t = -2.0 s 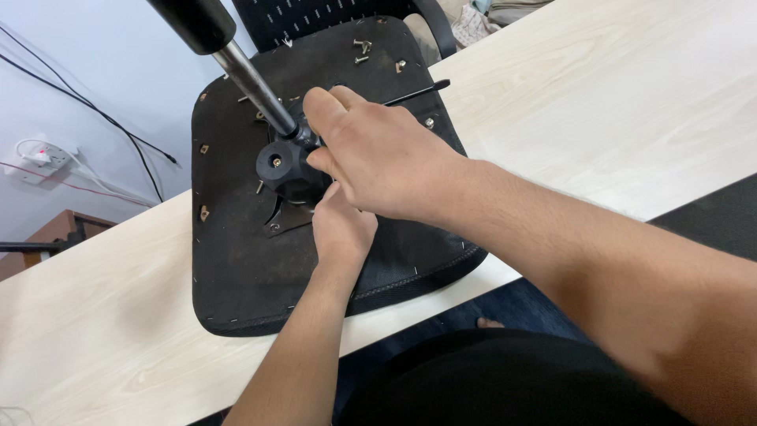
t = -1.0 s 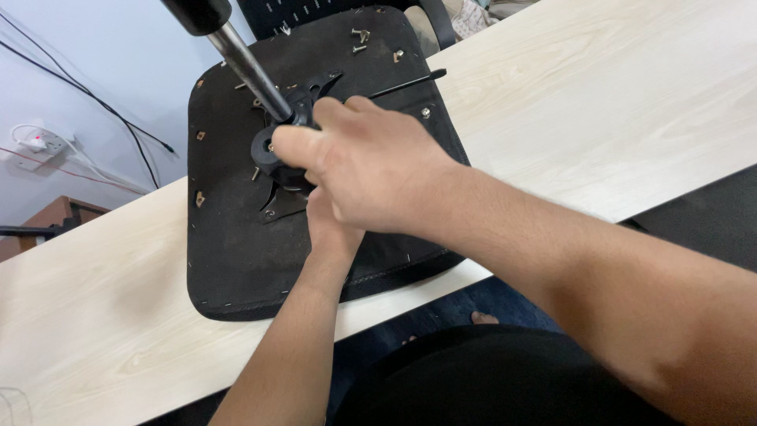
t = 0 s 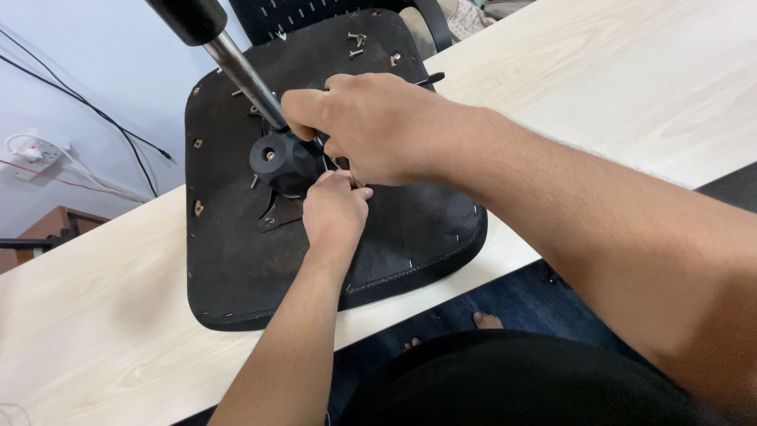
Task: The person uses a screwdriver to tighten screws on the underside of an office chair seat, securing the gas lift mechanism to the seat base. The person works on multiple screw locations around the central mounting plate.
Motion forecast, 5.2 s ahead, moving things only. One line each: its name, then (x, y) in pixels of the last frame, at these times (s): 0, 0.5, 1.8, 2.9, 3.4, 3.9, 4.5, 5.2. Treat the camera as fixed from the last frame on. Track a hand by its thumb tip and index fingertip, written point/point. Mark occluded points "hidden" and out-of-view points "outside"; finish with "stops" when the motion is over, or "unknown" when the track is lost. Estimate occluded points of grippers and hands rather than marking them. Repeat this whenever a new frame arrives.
black-handled screwdriver: (335, 149) hidden (321, 123) (315, 127) (312, 136) (326, 131) (329, 136) (325, 138)
left hand: (367, 191)/(358, 196) (352, 174)/(354, 174) (366, 166)/(360, 176) (365, 172)/(357, 174) (362, 147)/(349, 140) (352, 140)/(329, 115) (346, 141)/(317, 94) (352, 143)/(335, 121)
right hand: (337, 146)/(325, 129) (304, 144)/(324, 119) (297, 150)/(297, 89) (295, 141)/(289, 93) (318, 123)/(283, 102) (331, 116)/(301, 94) (321, 141)/(313, 112) (315, 133)/(294, 108)

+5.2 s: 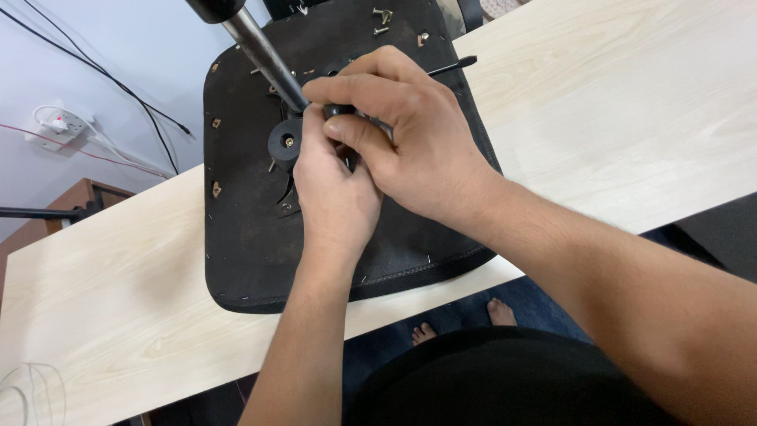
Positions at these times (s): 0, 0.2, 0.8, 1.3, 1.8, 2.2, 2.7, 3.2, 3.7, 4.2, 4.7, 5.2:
black-handled screwdriver: (342, 125) (332, 127) (325, 129) (325, 127) (323, 130) (330, 132) (340, 125) (343, 121) (339, 126) (347, 129) (343, 126) (340, 128)
left hand: (369, 131)/(352, 108) (353, 123)/(337, 123) (344, 139)/(329, 142) (345, 143)/(334, 141) (354, 145)/(340, 137) (359, 140)/(349, 122) (366, 141)/(356, 130) (371, 147)/(365, 134) (372, 141)/(363, 132) (375, 141)/(362, 130) (369, 146)/(353, 128) (364, 146)/(352, 137)
right hand: (332, 120)/(312, 92) (334, 127)/(316, 86) (315, 138)/(303, 99) (326, 130)/(305, 88) (338, 140)/(315, 101) (346, 124)/(312, 87) (349, 115)/(325, 75) (353, 126)/(329, 85) (351, 125)/(316, 92) (351, 115)/(324, 99) (343, 121)/(323, 91) (343, 127)/(321, 96)

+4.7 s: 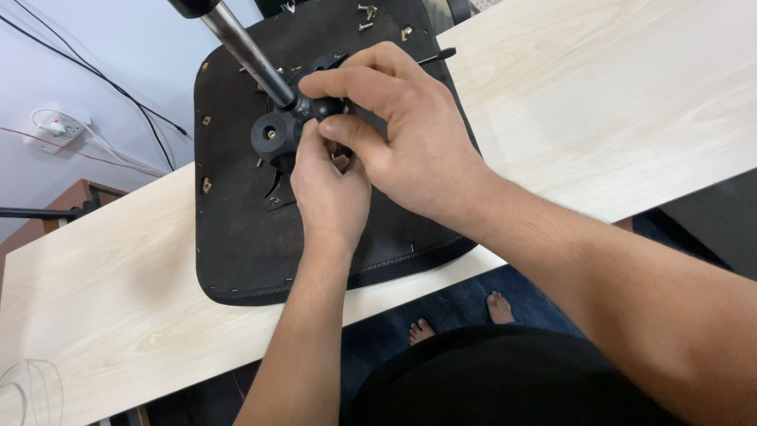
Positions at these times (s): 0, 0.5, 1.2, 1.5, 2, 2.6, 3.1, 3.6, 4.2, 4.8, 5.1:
black-handled screwdriver: (334, 123) (331, 125) (325, 121) (328, 122) (333, 117) (331, 113) (333, 100) (328, 95) (326, 120) (333, 131) (332, 125)
left hand: (361, 143)/(345, 125) (357, 143)/(345, 134) (357, 137)/(347, 131) (352, 137)/(335, 141) (345, 129)/(337, 115) (357, 128)/(341, 128) (358, 140)/(347, 131) (362, 134)/(340, 121) (357, 154)/(345, 140) (367, 143)/(340, 148) (357, 145)/(353, 131)
right hand: (333, 118)/(311, 87) (333, 123)/(309, 92) (335, 121)/(307, 88) (326, 126)/(307, 89) (324, 123)/(306, 85) (325, 117)/(315, 91) (322, 104)/(313, 69) (302, 106)/(291, 69) (308, 138)/(300, 100) (326, 141)/(313, 114) (348, 134)/(321, 104)

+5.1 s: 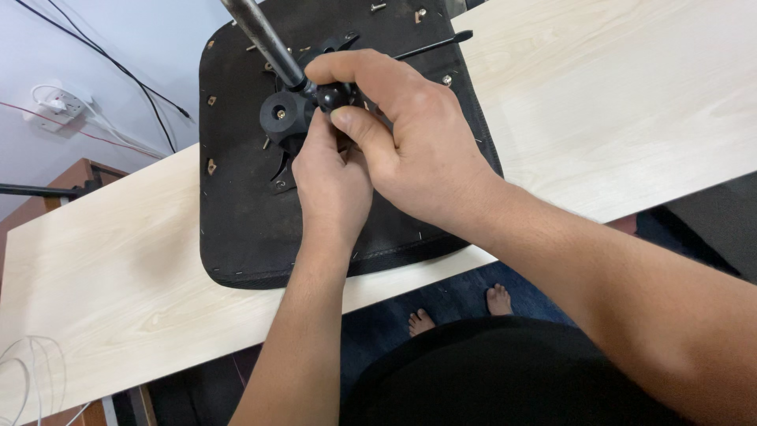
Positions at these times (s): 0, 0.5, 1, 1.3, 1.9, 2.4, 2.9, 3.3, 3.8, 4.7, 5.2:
black-handled screwdriver: (337, 109) (337, 117) (354, 114) (352, 106) (345, 111) (341, 116) (344, 112) (350, 101) (359, 91) stops
left hand: (361, 131)/(358, 116) (375, 123)/(360, 113) (375, 133)/(360, 127) (363, 134)/(355, 115) (362, 129)/(355, 121) (375, 121)/(365, 112) (378, 123)/(363, 109) (364, 124)/(350, 123) (378, 125)/(366, 112) (377, 126)/(366, 108) (380, 125)/(368, 105)
right hand: (353, 117)/(327, 85) (345, 102)/(309, 86) (347, 100)/(321, 84) (369, 98)/(337, 69) (356, 103)/(327, 71) (348, 109)/(311, 86) (339, 107)/(312, 82) (356, 99)/(320, 63) (379, 97)/(353, 66) (352, 91)/(322, 63) (352, 86)/(331, 55)

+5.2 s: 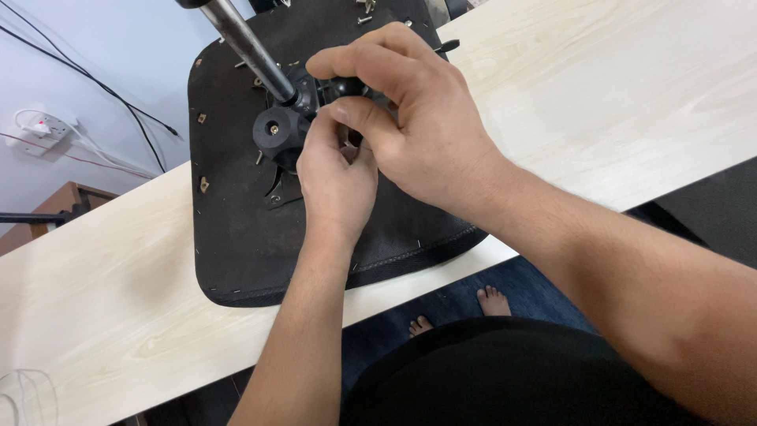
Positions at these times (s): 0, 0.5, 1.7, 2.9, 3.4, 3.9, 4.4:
black-handled screwdriver: (348, 99) (347, 96) (342, 96) (325, 103) (305, 107) (322, 100) (329, 102)
left hand: (370, 132)/(358, 113) (374, 127)/(362, 106) (362, 136)/(358, 120) (360, 138)/(353, 130) (363, 135)/(346, 122) (360, 136)/(351, 125) (355, 135)/(348, 124)
right hand: (341, 96)/(318, 66) (333, 94)/(318, 73) (338, 90)/(323, 63) (314, 112)/(305, 70) (318, 106)/(284, 86) (328, 100)/(304, 80) (339, 98)/(317, 70)

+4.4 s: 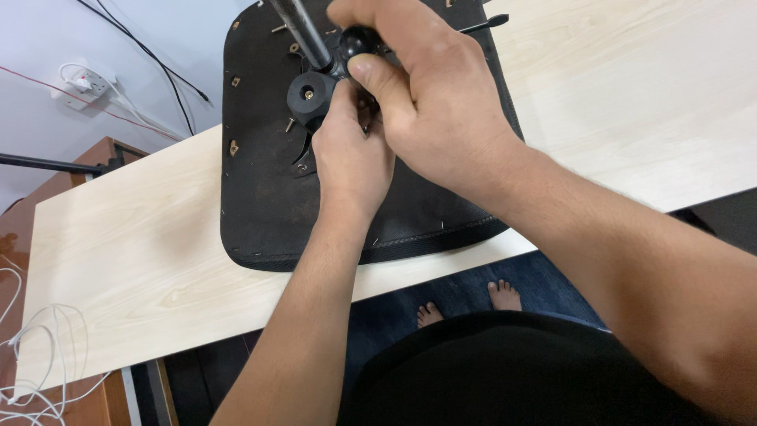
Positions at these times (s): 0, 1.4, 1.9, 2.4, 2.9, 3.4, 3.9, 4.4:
black-handled screwdriver: (361, 64) (422, 76) (467, 103) (471, 127) (493, 113) (446, 123) (446, 123) (398, 192)
black office chair seat with gas lift: (360, 110) (360, 110) (360, 110) (360, 110) (360, 110) (316, 115) (318, 113) (311, 121)
small silver screw: hidden (397, 138) (362, 133) (287, 142) (274, 152) (260, 162) stops
left hand: (383, 104)/(377, 93) (392, 148)/(386, 128) (354, 132)/(347, 133) (284, 139)/(272, 133) (316, 159)/(281, 124) (312, 167)/(272, 152) (312, 176)/(275, 156) (256, 187)/(218, 180)
right hand: (373, 56)/(352, 23) (399, 69)/(418, 46) (497, 62)/(493, 76) (529, 88)/(530, 93) (567, 90)/(549, 100) (468, 147)/(492, 117) (468, 155)/(489, 125) (419, 236)/(432, 204)

